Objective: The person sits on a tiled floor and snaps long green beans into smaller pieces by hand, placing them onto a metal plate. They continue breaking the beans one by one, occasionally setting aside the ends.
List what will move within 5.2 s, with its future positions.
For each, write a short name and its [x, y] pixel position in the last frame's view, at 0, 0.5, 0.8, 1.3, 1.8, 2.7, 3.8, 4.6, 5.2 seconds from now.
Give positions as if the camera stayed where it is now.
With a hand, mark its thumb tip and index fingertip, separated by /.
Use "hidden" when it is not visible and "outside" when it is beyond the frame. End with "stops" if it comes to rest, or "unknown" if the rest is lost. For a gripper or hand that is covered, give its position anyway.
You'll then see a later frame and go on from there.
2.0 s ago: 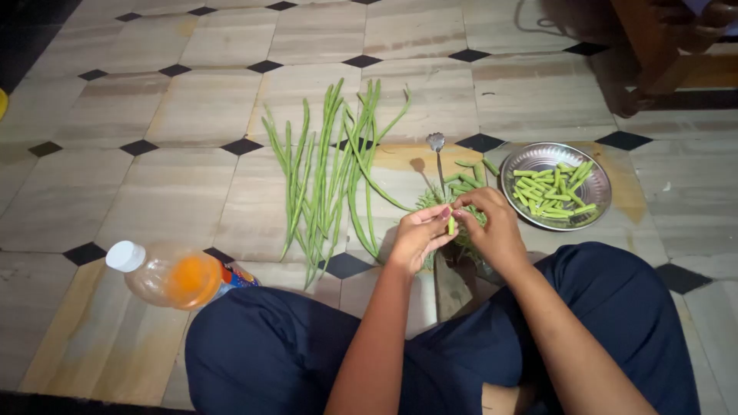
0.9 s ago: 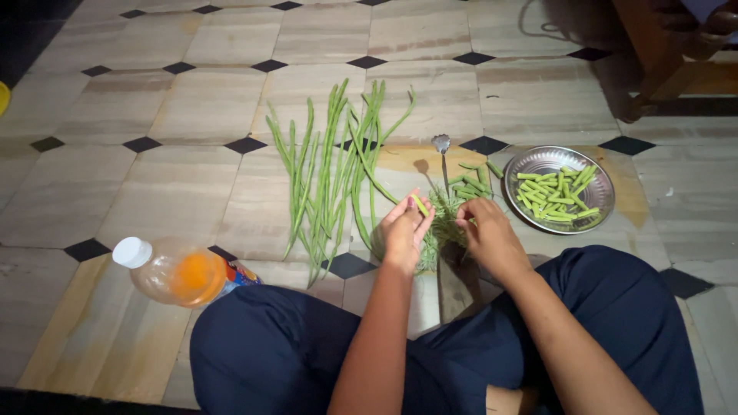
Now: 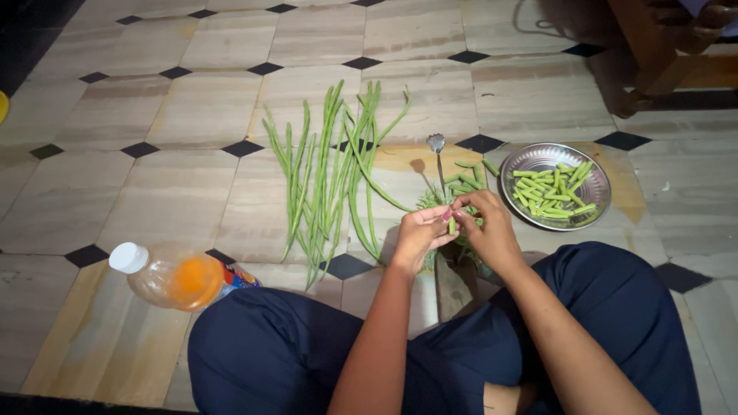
short pale green bean piece: [452, 225] [449, 233] [450, 233] [450, 231] [448, 231] [446, 233] [421, 209] [449, 224] [453, 230]
left hand: [448, 217]/[453, 209] [446, 225]/[453, 219] [446, 226]/[453, 218] [446, 226]/[452, 219] [448, 224]/[451, 211] [445, 227]/[449, 208] [416, 206]/[417, 192] [446, 215]/[450, 201] [450, 217]/[454, 210]
right hand: [458, 213]/[459, 204] [457, 225]/[459, 212] [457, 224]/[458, 211] [460, 227]/[459, 213] [457, 227]/[457, 213] [455, 226]/[457, 216] [470, 227]/[472, 223] [456, 216]/[457, 204] [460, 219]/[463, 207]

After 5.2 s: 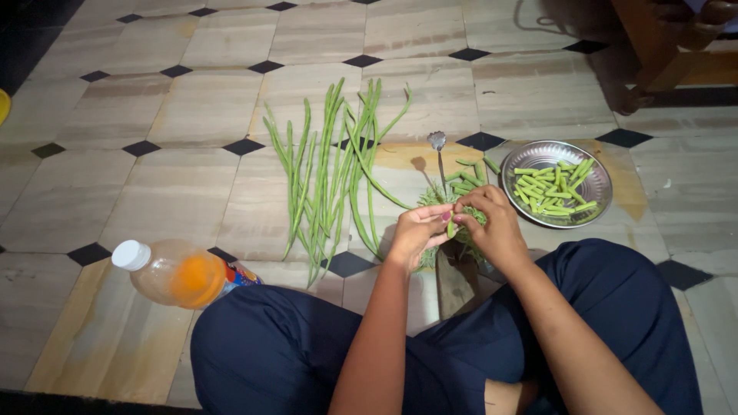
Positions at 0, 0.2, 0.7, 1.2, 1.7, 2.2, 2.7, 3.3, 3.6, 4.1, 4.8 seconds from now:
short pale green bean piece: [451, 228] [450, 229] [449, 229] [415, 206] [440, 211] [449, 219] [448, 225] [446, 223] [413, 203] [427, 204] [436, 208]
left hand: [448, 215]/[452, 208] [448, 216]/[453, 209] [450, 217]/[452, 207] [407, 204]/[403, 190] [435, 203]/[439, 193] [445, 210]/[449, 201] [447, 213]/[450, 206] [444, 211]/[448, 202] [404, 200]/[404, 189] [422, 199]/[423, 186] [429, 202]/[433, 189]
right hand: [457, 217]/[460, 205] [457, 219]/[460, 206] [456, 221]/[455, 207] [453, 231]/[454, 221] [458, 211]/[462, 199] [455, 210]/[458, 200] [456, 214]/[459, 204] [453, 217]/[455, 208] [454, 220]/[456, 213] [454, 213]/[464, 206] [444, 224]/[445, 198]

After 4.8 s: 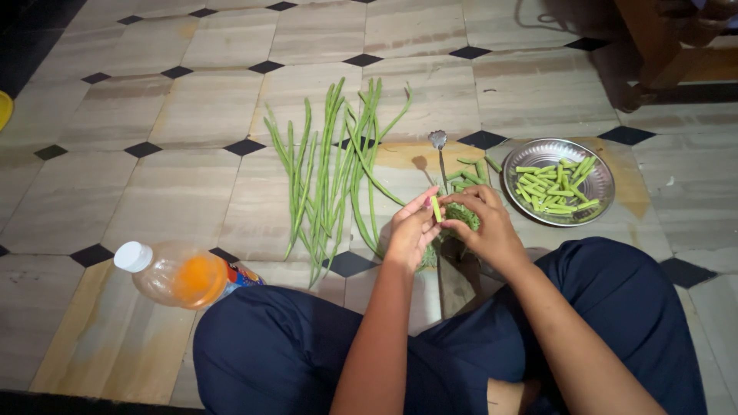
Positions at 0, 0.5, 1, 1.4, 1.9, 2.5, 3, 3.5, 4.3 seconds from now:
short pale green bean piece: [437, 209] [439, 208] [438, 214] [435, 217] [410, 212] [414, 214] [442, 201] [521, 200] [572, 189]
short green bean piece: [494, 164] [494, 164] [494, 164] [494, 164] [494, 164] [494, 164] [494, 164] [494, 164] [496, 187]
left hand: [430, 203]/[435, 189] [438, 213]/[441, 193] [442, 217]/[446, 199] [440, 218]/[444, 202] [440, 225]/[446, 205] [430, 223]/[428, 204] [442, 214]/[442, 206] [433, 216]/[438, 213] [442, 242]/[448, 237]
right hand: [446, 224]/[447, 199] [455, 220]/[453, 212] [449, 226]/[452, 213] [474, 204]/[475, 202] [454, 222]/[455, 217] [490, 216]/[485, 201] [470, 216]/[461, 215] [531, 202]/[527, 199] [504, 204]/[496, 195]

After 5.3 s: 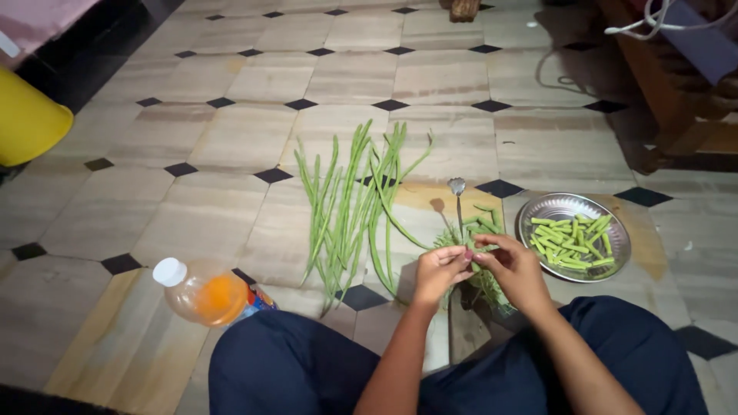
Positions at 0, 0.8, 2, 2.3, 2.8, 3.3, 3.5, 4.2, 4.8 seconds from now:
short green bean piece: [472, 252] [460, 249] [463, 248] [454, 239] [455, 244] [455, 247] [454, 248] [453, 252] [452, 256]
left hand: [466, 254]/[469, 250] [457, 238]/[456, 234] [458, 241]/[470, 238] [446, 236]/[456, 228] [450, 237]/[455, 232] [451, 241]/[458, 237] [452, 239]/[459, 241] [451, 241]/[459, 242] [451, 246]/[458, 247]
right hand: [479, 256]/[478, 238] [462, 238]/[463, 229] [510, 216]/[509, 216] [482, 225]/[481, 219] [462, 235]/[464, 225] [466, 239]/[465, 229] [467, 241]/[466, 231] [465, 242]/[464, 231] [466, 246]/[460, 234]

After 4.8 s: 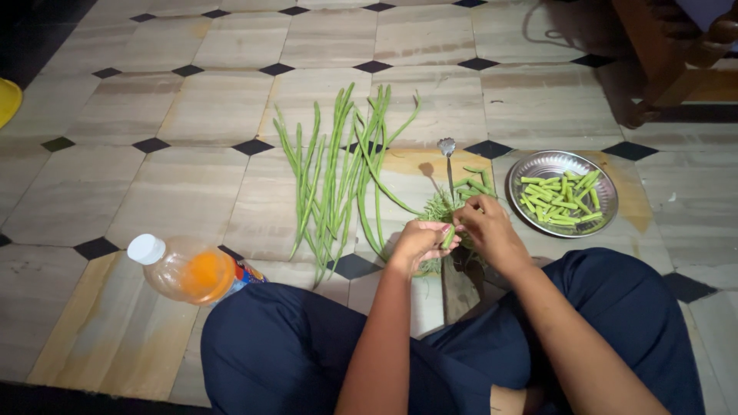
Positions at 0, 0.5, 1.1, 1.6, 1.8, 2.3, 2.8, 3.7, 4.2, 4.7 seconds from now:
short green bean piece: [449, 237] [448, 239] [423, 220] [445, 217] [452, 220] [455, 224] [454, 224] [451, 230] [450, 231] [431, 217]
left hand: [448, 228]/[455, 230] [448, 230]/[452, 231] [417, 213]/[422, 208] [439, 213]/[446, 203] [447, 215]/[451, 207] [453, 218]/[455, 209] [450, 218]/[453, 213] [449, 223]/[453, 216] [446, 222]/[453, 218] [421, 213]/[426, 205]
right hand: [463, 228]/[457, 216] [467, 237]/[457, 224] [472, 248]/[459, 238] [471, 217]/[473, 206] [461, 217]/[465, 203] [466, 215]/[463, 203] [464, 214]/[468, 204] [460, 219]/[461, 209] [456, 218]/[457, 213] [459, 230]/[452, 223]

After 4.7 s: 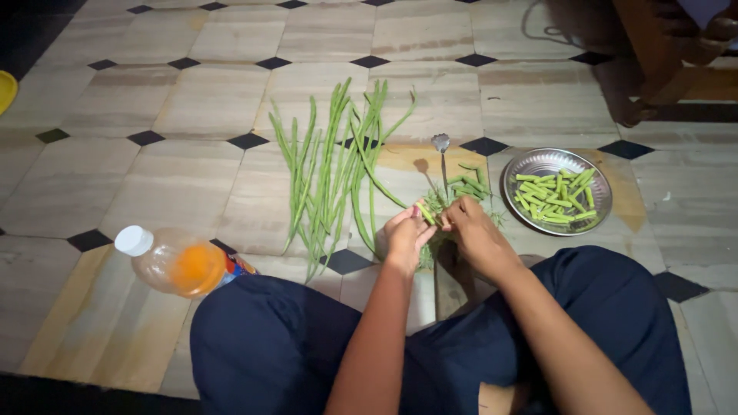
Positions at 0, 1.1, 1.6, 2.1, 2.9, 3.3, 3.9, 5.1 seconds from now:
short green bean piece: [427, 214] [447, 222] [447, 226] [446, 224] [428, 205] [440, 212] [449, 219] [447, 229]
left hand: [418, 210]/[423, 202] [442, 215]/[448, 211] [447, 218]/[452, 218] [441, 214]/[444, 215] [424, 202]/[428, 194] [434, 209]/[441, 199] [445, 212]/[449, 209] [446, 217]/[450, 216]
right hand: [454, 228]/[447, 221] [460, 212]/[459, 205] [463, 218]/[457, 209] [461, 226]/[454, 216] [477, 209]/[480, 204] [461, 211]/[466, 202] [457, 209]/[460, 201] [455, 215]/[456, 210]

